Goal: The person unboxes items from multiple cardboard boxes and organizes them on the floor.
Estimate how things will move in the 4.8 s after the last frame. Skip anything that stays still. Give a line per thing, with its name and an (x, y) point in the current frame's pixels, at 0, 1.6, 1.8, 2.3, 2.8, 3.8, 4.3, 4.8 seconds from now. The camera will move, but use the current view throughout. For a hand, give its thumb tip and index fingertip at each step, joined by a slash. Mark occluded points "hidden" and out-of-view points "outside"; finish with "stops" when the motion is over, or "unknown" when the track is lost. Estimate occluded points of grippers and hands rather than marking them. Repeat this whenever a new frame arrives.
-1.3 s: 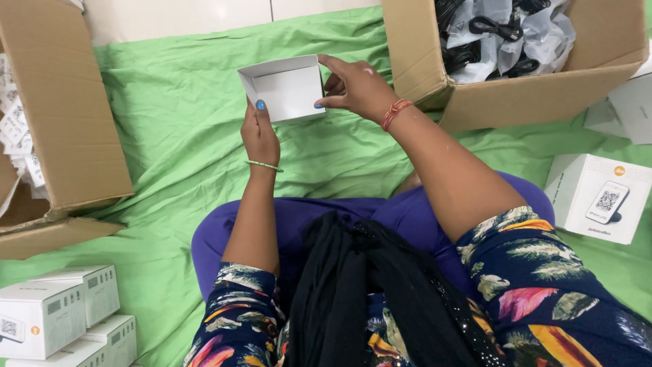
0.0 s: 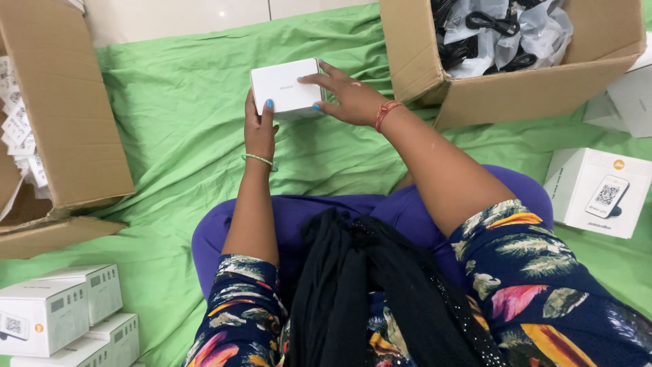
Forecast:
white product box with QR picture: (287, 90) outside outside outside hidden hidden hidden hidden
white product box with QR picture: (43, 318) (43, 318) (43, 318) (43, 318) (43, 318) (32, 331) (46, 296) (75, 236)
left hand: (269, 103)/(253, 83) outside outside outside (300, 98)/(277, 64) (94, 311)/(75, 342) (122, 270)/(108, 283) (185, 178)/(153, 173)

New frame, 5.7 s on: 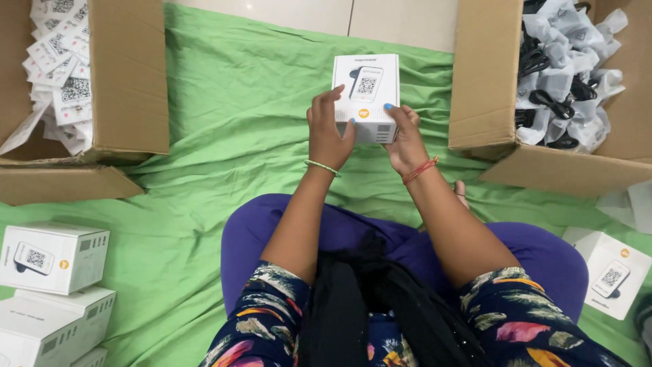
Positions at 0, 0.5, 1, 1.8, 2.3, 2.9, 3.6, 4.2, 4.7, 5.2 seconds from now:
white product box with QR picture: (366, 97) (353, 108) (362, 110) (373, 108) (382, 100) (384, 109) (389, 110) (373, 107) (367, 106) (380, 106)
left hand: (350, 122)/(339, 87) (352, 121)/(311, 100) (351, 152)/(329, 86) (356, 149)/(341, 91) (367, 141)/(341, 90) (362, 142)/(339, 101) (314, 117)/(309, 97) (315, 109)/(306, 97) (314, 104)/(323, 113) (347, 116)/(343, 108)
right hand: (392, 106)/(389, 102) (380, 122)/(384, 94) (384, 107)/(375, 96) (384, 106)/(382, 114) (372, 112)/(357, 107) (364, 133)/(356, 109) (364, 138)/(358, 103) (359, 141)/(356, 105) (351, 142)/(354, 106) (364, 134)/(370, 116)

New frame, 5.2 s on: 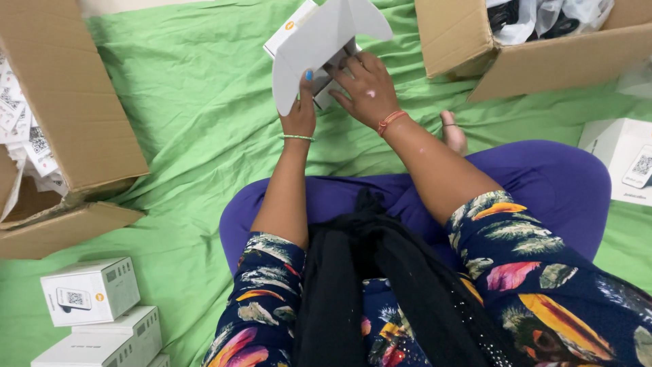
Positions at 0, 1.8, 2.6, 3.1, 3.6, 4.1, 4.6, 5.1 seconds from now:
white product box with QR picture: (318, 56) (312, 49) (327, 47) (323, 48) (321, 51) (380, 43) (380, 43) (349, 51)
black cable in plastic sleeve: hidden hidden hidden hidden (373, 85) outside outside hidden
left hand: (309, 76)/(305, 69) (308, 65)/(296, 58) (310, 67)/(299, 55) (312, 69)/(298, 52) (321, 71)/(305, 50) (303, 95)/(319, 70) outside (323, 80)/(300, 44)
right hand: (334, 92)/(333, 70) (340, 44)/(323, 31) (325, 61)/(329, 46) (327, 52)/(332, 44) (381, 95)/(374, 76) outside outside (396, 6)/outside

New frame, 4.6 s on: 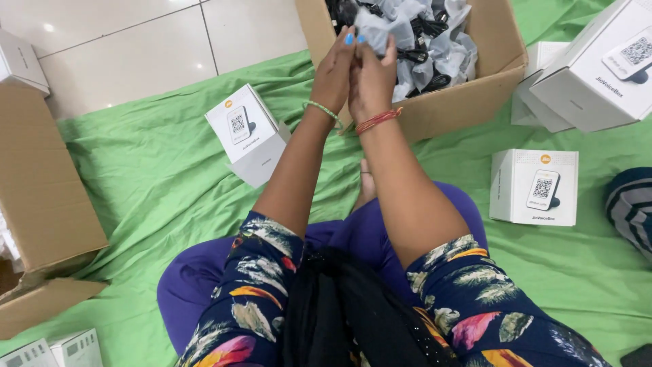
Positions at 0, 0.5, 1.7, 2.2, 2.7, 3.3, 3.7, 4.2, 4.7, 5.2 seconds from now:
white product box with QR picture: (248, 135) (244, 140) (217, 148) (215, 149) (212, 159) (233, 152) (248, 92) outside outside hidden
left hand: (343, 46)/(346, 30) (244, 158)/(220, 131) (220, 156)/(211, 144) (220, 157)/(215, 146) (221, 154)/(179, 134) (229, 162)/(219, 148) (232, 119)/(219, 105) (583, 79)/(590, 28) (432, 78)/(427, 39) (160, 201)/(138, 184)
right hand: (356, 45)/(377, 32) (290, 99)/(285, 65) (258, 122)/(275, 132) (256, 124)/(278, 139) (264, 144)/(267, 109) (257, 130)/(271, 106) (283, 75)/(289, 61) outside (473, 73)/(529, 27) (181, 218)/(144, 195)

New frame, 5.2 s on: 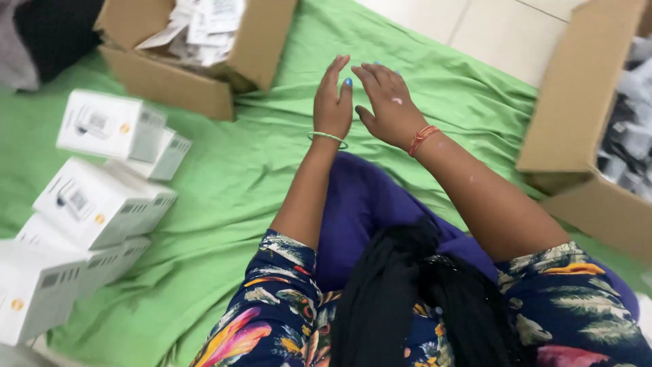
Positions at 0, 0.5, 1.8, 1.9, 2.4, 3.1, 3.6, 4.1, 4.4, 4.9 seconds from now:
white product box with QR picture: (110, 125) (95, 139) (318, 104) (367, 104) (445, 110) (445, 116) (454, 112) (451, 108) (451, 113) (454, 120)
left hand: (346, 83)/(343, 55) (117, 157)/(66, 167) (274, 105)/(259, 82) (331, 96)/(309, 66) (441, 128)/(415, 102) (438, 125)/(449, 103) (440, 153)/(459, 104) (442, 132)/(460, 102) (443, 123)/(457, 100) (441, 118)/(456, 101)
right hand: (360, 111)/(356, 69) (173, 164)/(144, 133) (362, 90)/(353, 80) (418, 107)/(403, 95) (474, 135)/(476, 130) (489, 137)/(471, 138) (529, 125)/(501, 119) (467, 138)/(467, 127) (449, 156)/(449, 151) (440, 157)/(447, 146)

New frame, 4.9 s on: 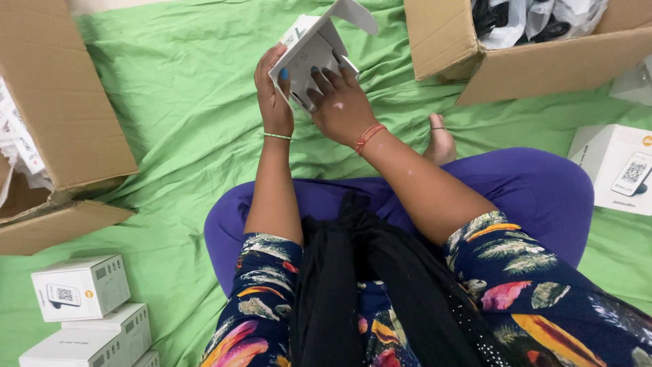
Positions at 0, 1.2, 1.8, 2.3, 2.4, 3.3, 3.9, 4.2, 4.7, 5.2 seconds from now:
white product box with QR picture: (316, 61) (318, 73) (315, 71) (318, 70) (317, 71) (327, 62) (322, 64) (322, 65) (321, 60) (329, 55)
left hand: (286, 74)/(283, 50) (291, 70)/(293, 54) (290, 71)/(291, 52) (289, 67)/(290, 48) (292, 66)/(289, 48) (304, 68)/(291, 46) (301, 68)/(288, 46) (301, 69)/(287, 46) (304, 76)/(290, 48) (320, 85)/(300, 48)
right hand: (315, 112)/(315, 96) (306, 84)/(290, 68) (317, 88)/(293, 69) (329, 67)/(331, 60) (328, 67)/(333, 59) (309, 67)/(308, 50) (303, 70)/(307, 49) (305, 67)/(310, 46) (319, 74)/(325, 58) (385, 95)/(404, 96)

